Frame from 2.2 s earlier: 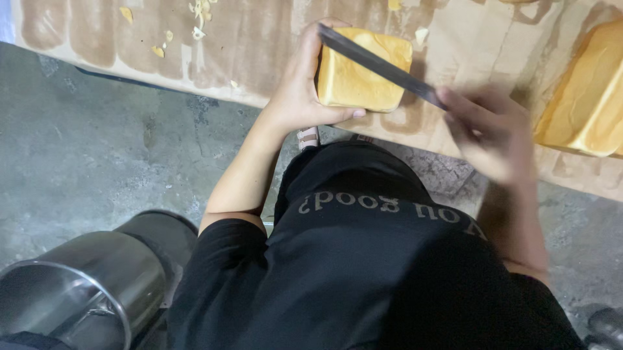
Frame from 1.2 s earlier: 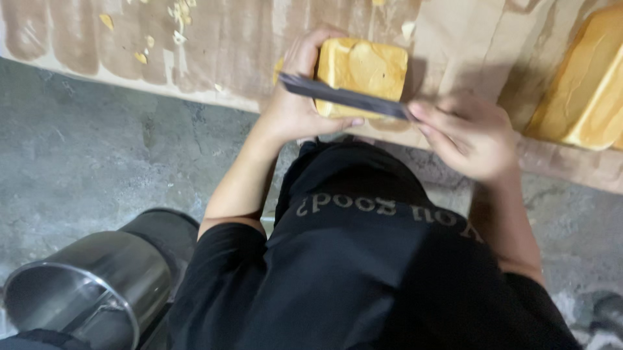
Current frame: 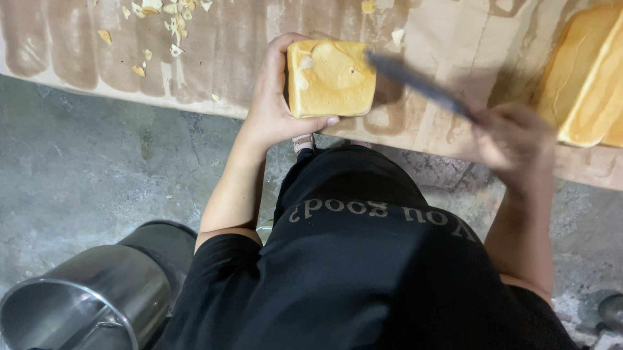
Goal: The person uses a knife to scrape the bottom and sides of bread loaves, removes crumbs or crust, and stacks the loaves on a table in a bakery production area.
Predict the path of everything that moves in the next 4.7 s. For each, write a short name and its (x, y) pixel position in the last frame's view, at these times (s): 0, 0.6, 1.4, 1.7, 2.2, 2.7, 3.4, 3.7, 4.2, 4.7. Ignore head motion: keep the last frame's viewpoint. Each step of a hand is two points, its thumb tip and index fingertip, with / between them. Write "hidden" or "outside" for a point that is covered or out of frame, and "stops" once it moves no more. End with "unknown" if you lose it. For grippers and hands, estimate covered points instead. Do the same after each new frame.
long knife with yellow and green handle: (443, 98) (361, 69) (326, 57) (442, 5) (369, 9) (367, 110) (433, 65) (402, 61) (432, 46) (411, 84)
golden bread loaf: (331, 79) (326, 77) (342, 85) (301, 72) (284, 79) (332, 90) (291, 74) (313, 73) (318, 78) (300, 65)
left hand: (337, 118)/(301, 41) (335, 121)/(295, 41) (359, 118)/(315, 48) (296, 118)/(250, 56) (325, 121)/(310, 32) (335, 131)/(305, 53) (265, 76)/(217, 56) (282, 102)/(236, 55) (276, 81)/(255, 57) (365, 89)/(345, 36)
right hand: (473, 112)/(468, 109) (419, 105)/(418, 96) (372, 80)/(378, 68) (411, 10)/(408, 8) (360, 13)/outside (409, 130)/(397, 113) (427, 98)/(434, 79) (397, 88)/(396, 78) (414, 68)/(411, 49) (430, 111)/(430, 88)

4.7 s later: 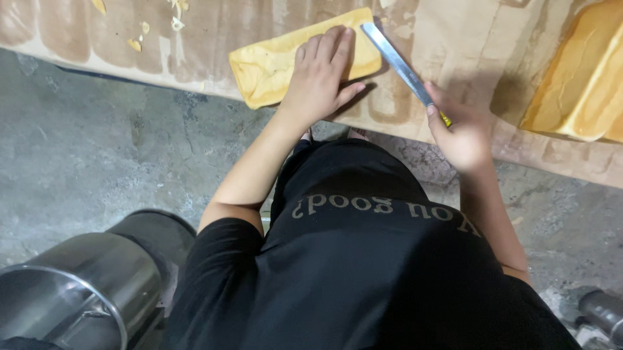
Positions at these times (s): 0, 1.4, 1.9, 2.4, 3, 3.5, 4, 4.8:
long knife with yellow and green handle: (414, 83) (420, 65) (334, 90) (322, 100) (335, 102) (353, 93) (358, 93) (412, 72)
left hand: (368, 86)/(350, 31) (299, 92)/(293, 46) (305, 104)/(271, 54) (264, 67)/(261, 68) (302, 108)/(287, 78) (275, 82)/(259, 49) (236, 57)/(230, 59) (207, 50)/(180, 42)
right hand: (432, 110)/(433, 88) (436, 98)/(438, 76) (377, 112)/(368, 89) (369, 121)/(360, 95) (378, 123)/(366, 102) (393, 113)/(385, 92) (400, 117)/(393, 100) (438, 113)/(440, 88)

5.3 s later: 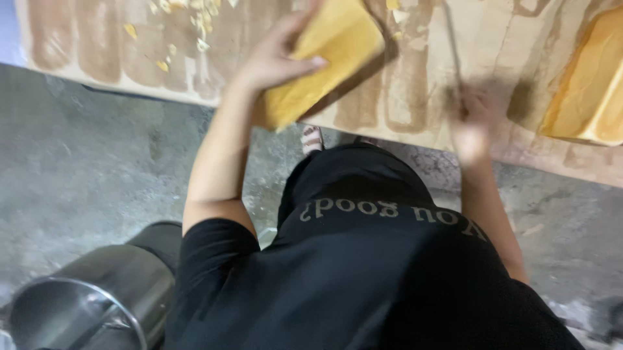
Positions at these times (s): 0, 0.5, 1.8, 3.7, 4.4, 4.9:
long knife with yellow and green handle: (456, 63) hidden (349, 62) (402, 89) (407, 101) (423, 103)
golden bread loaf: (319, 58) (303, 49) hidden hidden hidden hidden
pale bread loaf: hidden hidden outside hidden (322, 105) (373, 92)
left hand: (324, 65)/(317, 7) (246, 21)/(304, 3) (427, 131)/(440, 106) (397, 133)/(394, 85) (315, 138)/(275, 76) (355, 125)/(337, 59)
right hand: (457, 103)/(462, 89) (369, 73)/(363, 80) (558, 166)/(566, 169) unknown

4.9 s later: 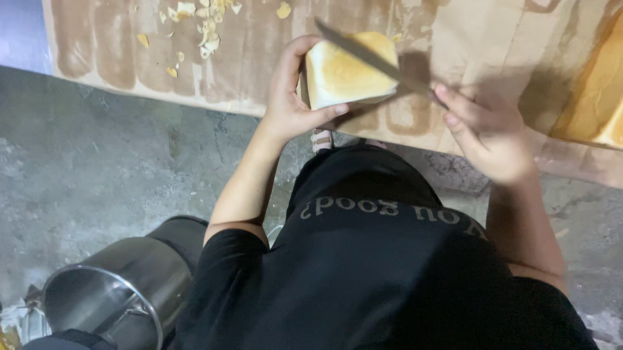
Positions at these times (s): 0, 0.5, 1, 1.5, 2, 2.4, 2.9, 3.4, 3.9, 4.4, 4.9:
long knife with yellow and green handle: (399, 76) (390, 75) (401, 36) (442, 51) (451, 96) (402, 122) (426, 92) (412, 93) (464, 109) (465, 121) (456, 104)
pale bread loaf: (350, 71) (333, 67) (262, 106) (327, 95) (355, 96) (362, 83) (361, 84) (360, 72) (324, 71) (316, 84) (343, 77)
left hand: (346, 110)/(321, 41) (332, 108)/(296, 47) (227, 137)/(196, 86) (240, 76)/(240, 54) (371, 117)/(366, 50) (351, 124)/(336, 54) (356, 124)/(336, 47) (348, 116)/(322, 43) (342, 95)/(313, 37) (290, 114)/(277, 74) (298, 100)/(264, 41)
right hand: (441, 114)/(435, 91) (445, 109)/(436, 90) (409, 81)/(411, 59) (419, 93)/(419, 72) (458, 121)/(460, 105) (441, 138)/(431, 128) (444, 114)/(441, 110) (444, 123)/(439, 112) (406, 100)/(414, 87) (416, 120)/(422, 102) (392, 97)/(391, 79)

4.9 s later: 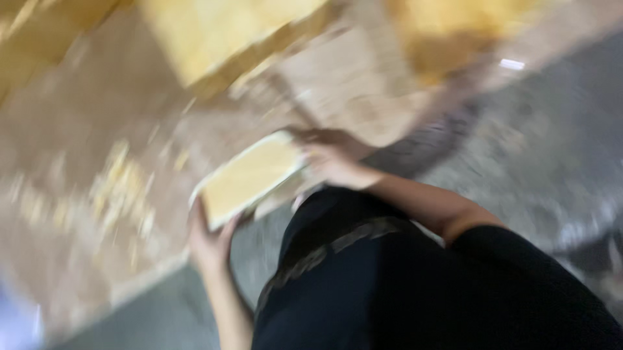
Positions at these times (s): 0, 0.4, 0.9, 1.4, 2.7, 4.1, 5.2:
long knife with yellow and green handle: (328, 145) (317, 142) (330, 128) (296, 142) hidden (275, 118) (275, 118)
pale bread loaf: (250, 180) (275, 177) (267, 169) (246, 196) (237, 164) (252, 159) (325, 105)
left hand: (241, 208)/(195, 189) (245, 197)/(221, 188) (245, 203)/(214, 190) (233, 233)/(195, 218) (221, 150)/(250, 127) (216, 146)/(240, 128) (250, 140)/(235, 111)
right hand: (305, 159)/(298, 149) (314, 146)/(304, 134) (318, 129)/(319, 124) (299, 145)/(295, 140) (237, 140)/(221, 113) (272, 183)/(273, 179) (369, 132)/(373, 106)

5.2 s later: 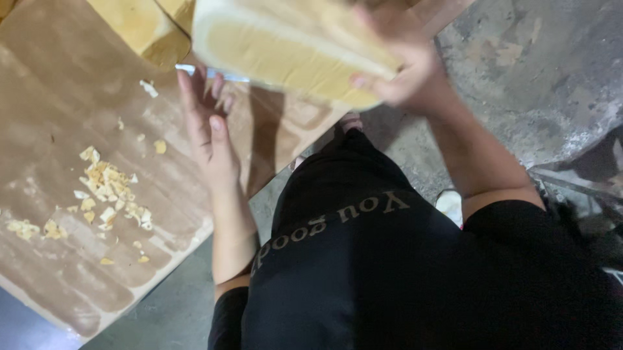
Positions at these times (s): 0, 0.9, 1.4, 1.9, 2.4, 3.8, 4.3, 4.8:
long knife with yellow and green handle: (238, 78) (241, 124) (328, 81) (273, 78) (208, 180) (216, 111) (236, 132) (232, 150)
pale bread loaf: (297, 49) outside hidden hidden hidden hidden hidden hidden
golden bread loaf: (138, 24) (123, 118) (116, 157) (210, 174) (218, 160) (208, 193) (228, 145) (233, 150)
right hand: (360, 70)/(358, 34) (288, 135)/(264, 117) (363, 114)/(347, 94) (339, 74)/(324, 58) (267, 138)/(250, 144) (250, 83)/(224, 85) (295, 107)/(277, 112) (286, 115)/(267, 113)

